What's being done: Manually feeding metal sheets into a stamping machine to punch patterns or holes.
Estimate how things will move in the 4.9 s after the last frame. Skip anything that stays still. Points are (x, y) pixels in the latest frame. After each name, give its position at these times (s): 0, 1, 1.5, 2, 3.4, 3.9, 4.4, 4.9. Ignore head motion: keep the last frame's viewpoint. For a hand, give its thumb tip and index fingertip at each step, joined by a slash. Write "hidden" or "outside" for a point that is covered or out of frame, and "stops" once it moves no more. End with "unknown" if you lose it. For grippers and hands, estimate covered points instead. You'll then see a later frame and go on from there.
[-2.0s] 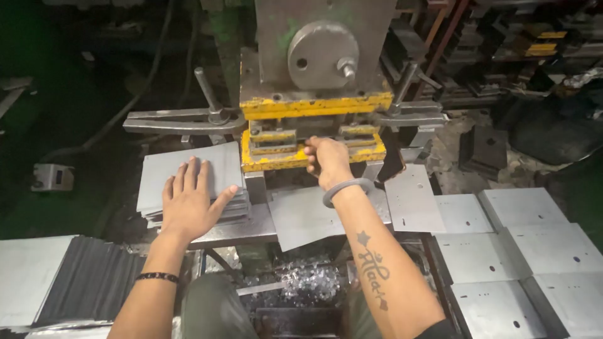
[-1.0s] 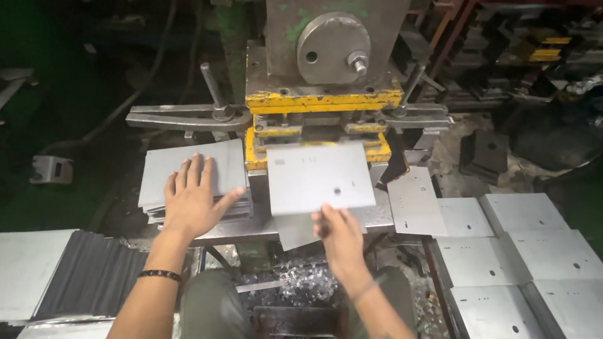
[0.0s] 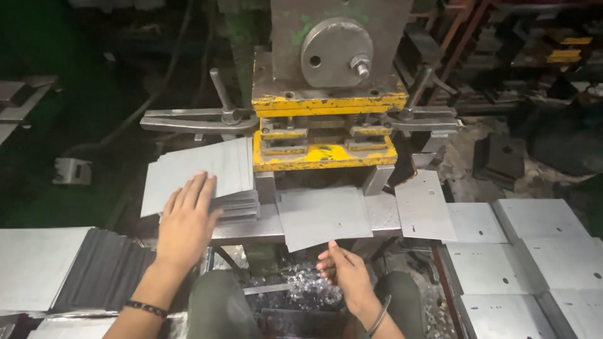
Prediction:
grey metal sheet: (191, 176) (326, 163) (323, 145) (324, 143) (325, 180) (326, 217) (316, 218) (316, 218)
grey metal sheet: hidden (194, 170) (194, 170) (194, 170) (187, 175) (206, 177) (175, 168) (287, 207)
left hand: (224, 211)/(211, 176) (244, 199)/(228, 160) (243, 209)/(222, 160) (243, 209)/(221, 160) (232, 204)/(218, 165) (205, 153)/(187, 151) (203, 156)/(199, 152) (254, 161)/(241, 160)
right hand: (332, 243)/(322, 258) (333, 170)/(330, 175) (321, 142)/(313, 142) (324, 140)/(321, 141) (335, 210)/(331, 216) (320, 238)/(315, 253) (318, 241)/(311, 254) (300, 219)/(292, 218)

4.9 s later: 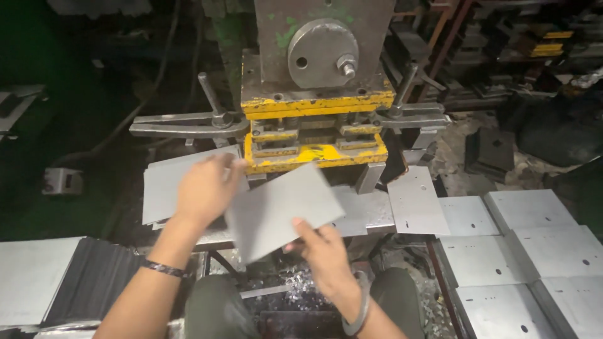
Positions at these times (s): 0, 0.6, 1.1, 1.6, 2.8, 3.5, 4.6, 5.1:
grey metal sheet: (284, 211) (317, 147) (316, 146) (316, 146) (324, 215) (312, 224) stops
grey metal sheet: (181, 183) (181, 183) (181, 183) (181, 183) (187, 181) (284, 229) (316, 148) (316, 149)
left hand: (249, 166)/(236, 165) (231, 188)/(207, 163) (230, 190)/(205, 164) (230, 189)/(205, 163) (223, 204)/(218, 175) (254, 186)/(239, 163) (235, 202)/(209, 166) (235, 202)/(208, 165)
right hand: (296, 222)/(289, 221) (316, 149)/(310, 149) (318, 143)/(315, 144) (318, 143)/(313, 145) (335, 241)/(329, 246) (308, 237)/(298, 236) (310, 147)/(304, 150) (317, 144)/(313, 146)

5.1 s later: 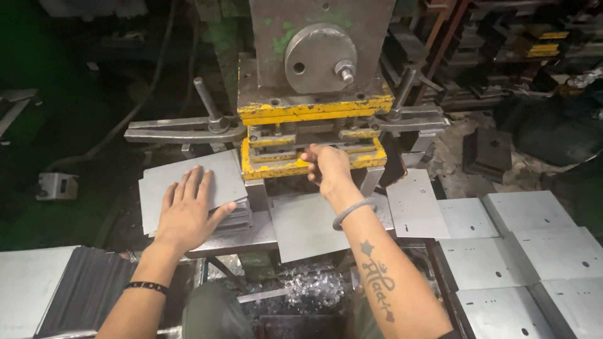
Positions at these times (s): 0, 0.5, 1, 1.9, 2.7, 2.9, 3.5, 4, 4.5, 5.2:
grey metal sheet: (313, 151) (312, 150) (313, 151) (318, 225) (309, 227) stops
grey metal sheet: (191, 189) (191, 189) (191, 189) (175, 182) (325, 172) (312, 155) stops
left hand: (232, 205)/(205, 169) (232, 205)/(204, 168) (233, 206)/(204, 170) (192, 176)/(180, 168) (226, 193)/(202, 168) stops
right hand: (314, 146)/(309, 148) (314, 148)/(308, 150) (314, 130)/(314, 139) (339, 247)/(332, 264) (335, 190)/(331, 191) (326, 161)/(321, 163) (318, 160)/(313, 157) (315, 148)/(308, 149) (317, 147)/(310, 149) (316, 144)/(315, 147)

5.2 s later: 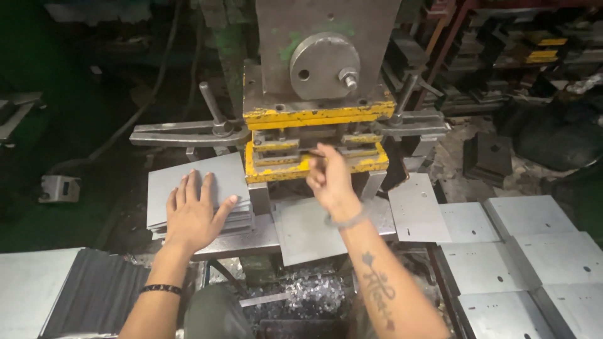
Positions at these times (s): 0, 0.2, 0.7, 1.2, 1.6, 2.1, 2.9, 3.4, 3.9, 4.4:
grey metal sheet: (316, 153) (316, 151) (316, 151) (332, 218) (325, 228) (315, 229) stops
grey metal sheet: (197, 188) (197, 188) (197, 188) (197, 188) (187, 199) (283, 235) (316, 153) stops
left hand: (233, 199)/(206, 172) (233, 200)/(206, 172) (232, 199)/(205, 172) (238, 211)/(211, 180) (202, 195)/(193, 189) (272, 185)/(261, 186) (233, 193)/(206, 171) stops
right hand: (321, 147)/(319, 150) (322, 151)/(320, 150) (318, 143)/(318, 149) (346, 237)/(344, 247) (338, 249)/(334, 267) (288, 252)/(280, 254) (316, 151)/(312, 151) (320, 147)/(314, 151) (320, 150)/(313, 154) (317, 147)/(317, 151)

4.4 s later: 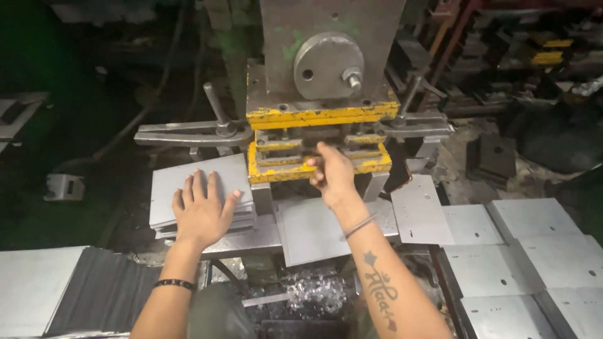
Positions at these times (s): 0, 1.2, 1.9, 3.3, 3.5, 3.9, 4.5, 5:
grey metal sheet: (319, 153) (322, 225) (311, 225) stops
grey metal sheet: (200, 189) (200, 189) (273, 220) (318, 154) (318, 153) (318, 152) (317, 153) (316, 175)
left hand: (235, 193)/(209, 171) (240, 205)/(214, 176) (273, 177)/(245, 189) (232, 195)/(209, 170) stops
right hand: (320, 148)/(320, 151) (325, 251)/(319, 265) (283, 245)/(275, 243) (316, 150)/(312, 151) (315, 151)/(311, 154) (316, 149)/(312, 155) (316, 145)/(314, 145) (327, 194)/(324, 197)

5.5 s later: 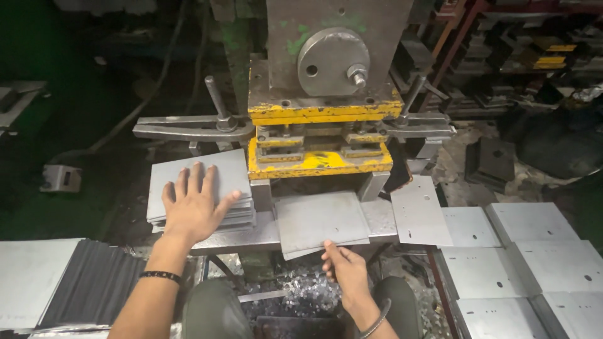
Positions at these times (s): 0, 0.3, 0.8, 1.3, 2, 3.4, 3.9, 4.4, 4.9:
grey metal sheet: (199, 184) (200, 185) (255, 210) (325, 174) (320, 149) (320, 148) (319, 147) (329, 214) (326, 219)
left hand: (235, 193)/(208, 165) (225, 215)/(217, 175) (254, 164)/(231, 177) (228, 192)/(205, 167) (231, 193)/(207, 166) (231, 193)/(208, 167) (230, 193)/(206, 167) (241, 206)/(205, 168) (190, 171)/(196, 164)
right hand: (328, 244)/(325, 257) (329, 250)/(324, 263) (285, 244)/(277, 238) (336, 188)/(331, 187) (320, 155)/(313, 152) (322, 149)/(314, 151) (323, 139)/(322, 143) (333, 243)/(329, 252) (332, 246)/(323, 256)

